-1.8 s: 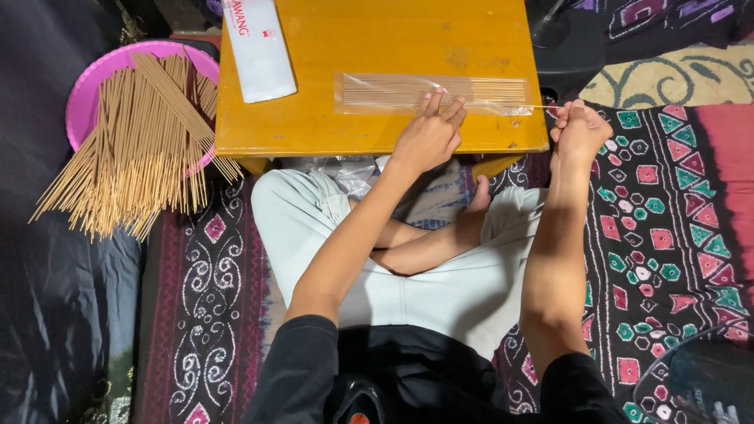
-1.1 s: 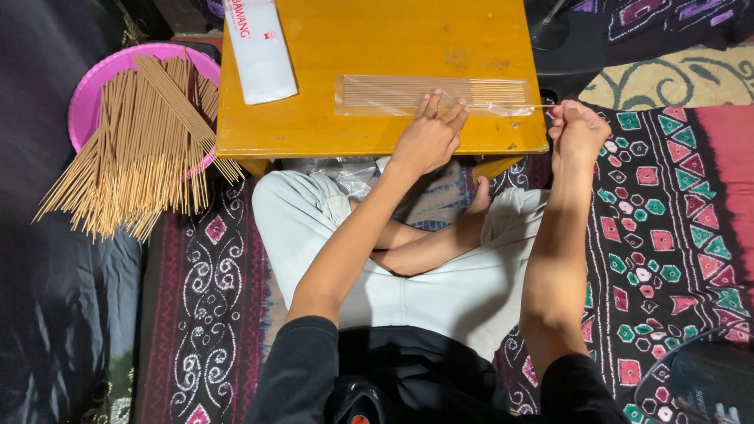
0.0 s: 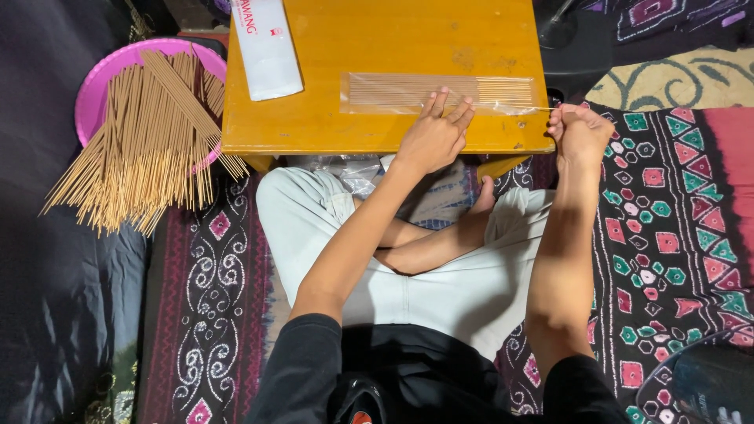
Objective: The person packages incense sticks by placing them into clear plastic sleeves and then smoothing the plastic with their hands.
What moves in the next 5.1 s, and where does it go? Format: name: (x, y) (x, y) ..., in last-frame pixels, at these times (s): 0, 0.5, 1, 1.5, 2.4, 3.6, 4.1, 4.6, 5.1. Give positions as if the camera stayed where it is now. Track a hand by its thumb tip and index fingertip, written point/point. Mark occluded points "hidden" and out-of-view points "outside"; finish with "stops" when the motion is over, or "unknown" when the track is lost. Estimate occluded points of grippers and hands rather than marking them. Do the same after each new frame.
thin tan incense stick: (469, 106) (466, 106) (462, 106) (459, 107) (452, 107) (449, 108) hidden hidden hidden
left hand: (463, 134)/(474, 107) (464, 135)/(473, 109) (463, 135)/(474, 109) (463, 135)/(473, 109) (464, 135)/(475, 109) (465, 136)/(475, 109) (463, 133)/(467, 105) (378, 129)/(372, 108) (378, 128)/(371, 105)
right hand: (567, 111)/(561, 106) (561, 109)/(558, 105) (556, 106)/(552, 103) (551, 114)/(546, 104) (542, 111)/(540, 106) (551, 101)/(547, 94) (494, 93)/(491, 91) stops

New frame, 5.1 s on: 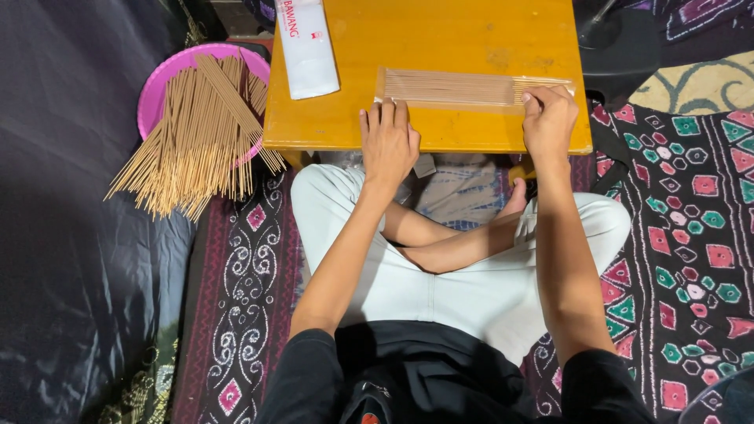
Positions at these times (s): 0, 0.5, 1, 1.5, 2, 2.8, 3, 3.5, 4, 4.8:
thin tan incense stick: hidden hidden hidden hidden hidden hidden hidden hidden (216, 116) (323, 112)
left hand: (409, 125)/(403, 103) (408, 127)/(404, 104) (424, 115)/(418, 81) (412, 114)/(411, 82) (215, 152)/(227, 164) (202, 191)/(199, 186) (206, 188)/(202, 183) (209, 187)/(206, 181) (208, 178)/(212, 180) (363, 131)/(367, 129)
right hand: (527, 93)/(524, 92) (510, 91)/(512, 84) (463, 106)/(475, 81) (456, 109)/(482, 71) (282, 141)/(268, 137) (241, 173)/(257, 178) (255, 171)/(268, 167) (262, 172)/(269, 166) (258, 167)/(270, 164) (421, 170)/(424, 166)

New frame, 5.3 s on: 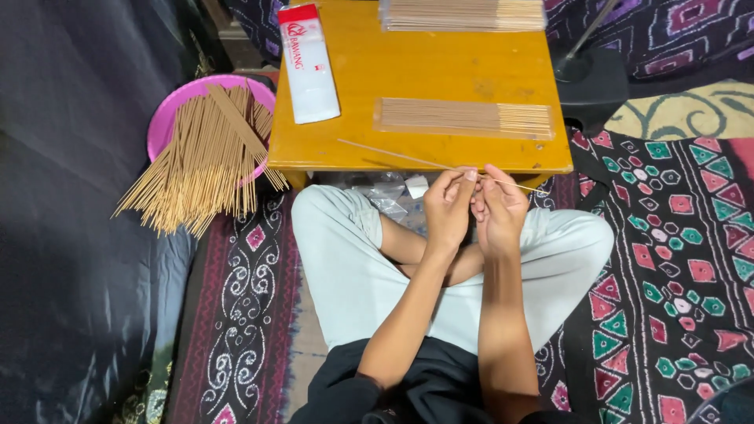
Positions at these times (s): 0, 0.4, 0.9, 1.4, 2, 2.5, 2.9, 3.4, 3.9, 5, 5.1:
thin tan incense stick: (443, 166) (458, 168) (486, 161) (511, 166) (676, 148) (653, 142) (634, 138) (588, 123) (568, 121) (556, 121) (556, 122)
left hand: (473, 172)/(473, 167) (439, 166)/(442, 165) (433, 159)/(437, 158) (441, 159)/(443, 157) (464, 119)/(466, 120) (460, 126)/(464, 122) (459, 126)/(466, 124) (459, 130)/(468, 123) (465, 133)/(473, 126) (462, 140)/(479, 124) (460, 141)/(478, 124)
right hand: (489, 181)/(487, 167) (501, 167)/(491, 168) (508, 161)/(504, 161) (539, 166)/(529, 162) (696, 149)/(678, 152) (673, 140)/(656, 145) (662, 141)/(650, 140) (617, 116)/(605, 118) (585, 117)/(577, 117) (624, 119)/(614, 121) (622, 123)/(613, 123)

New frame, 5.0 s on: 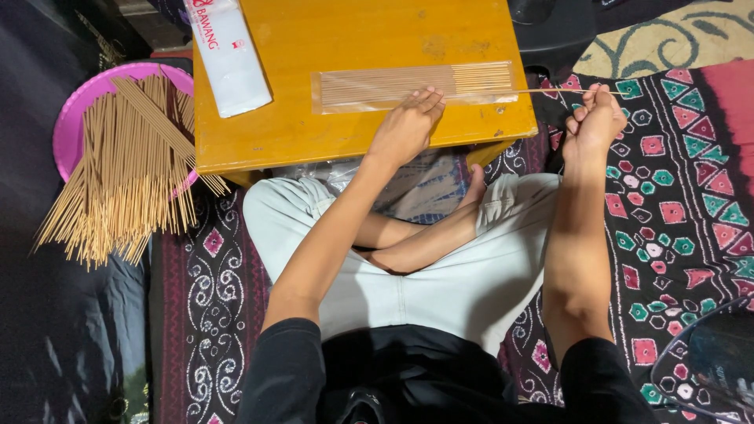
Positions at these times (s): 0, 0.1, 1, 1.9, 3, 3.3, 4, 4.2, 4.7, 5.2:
thin tan incense stick: (529, 91) (528, 91) (517, 92) (499, 93) (486, 94) (484, 94) (473, 96) (470, 96) stops
right hand: (602, 86)/(592, 89) (600, 90)/(591, 92) (599, 80)/(583, 86) (591, 85)/(577, 89) (580, 86)/(567, 96) (582, 83)/(565, 88) (565, 92)/(555, 93) stops

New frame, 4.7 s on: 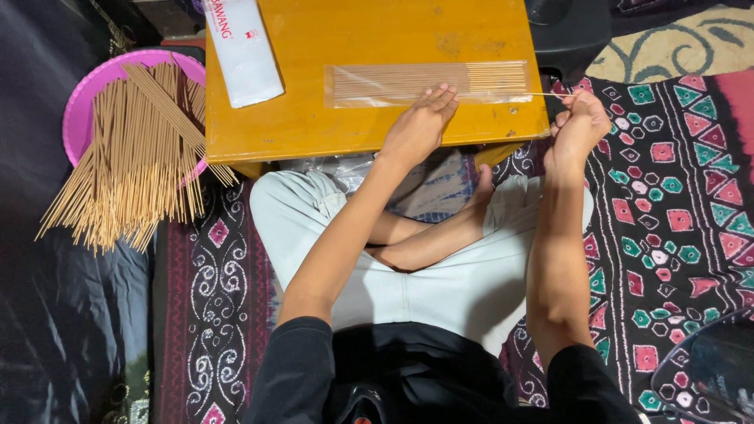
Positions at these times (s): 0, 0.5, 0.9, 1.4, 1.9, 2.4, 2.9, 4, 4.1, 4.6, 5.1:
thin tan incense stick: (482, 95) (480, 95) (479, 95) (475, 94) (474, 94) (470, 96) (464, 96) (458, 97) stops
right hand: (582, 98)/(576, 91) (580, 95)/(575, 91) (575, 96)/(570, 93) (570, 95)/(564, 93) (572, 91)/(565, 93) (568, 90)/(559, 89) (560, 93)/(553, 90) (549, 92)/(543, 93) (548, 93)/(544, 94) (542, 94)/(537, 89) (540, 95)/(537, 89)

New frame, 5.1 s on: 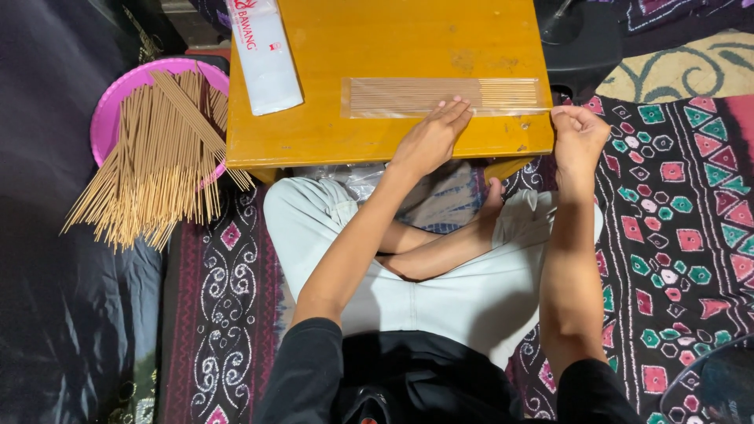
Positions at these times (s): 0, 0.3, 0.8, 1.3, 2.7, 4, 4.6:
left hand: (453, 132)/(472, 108) (438, 137)/(447, 111) (427, 141)/(418, 106) (431, 146)/(418, 107) stops
right hand: (551, 112)/(549, 106) (549, 112)/(548, 105) (554, 114)/(547, 109) (555, 107)/(549, 106) (545, 109)/(540, 114) (541, 111)/(535, 110) (536, 103)/(540, 87)

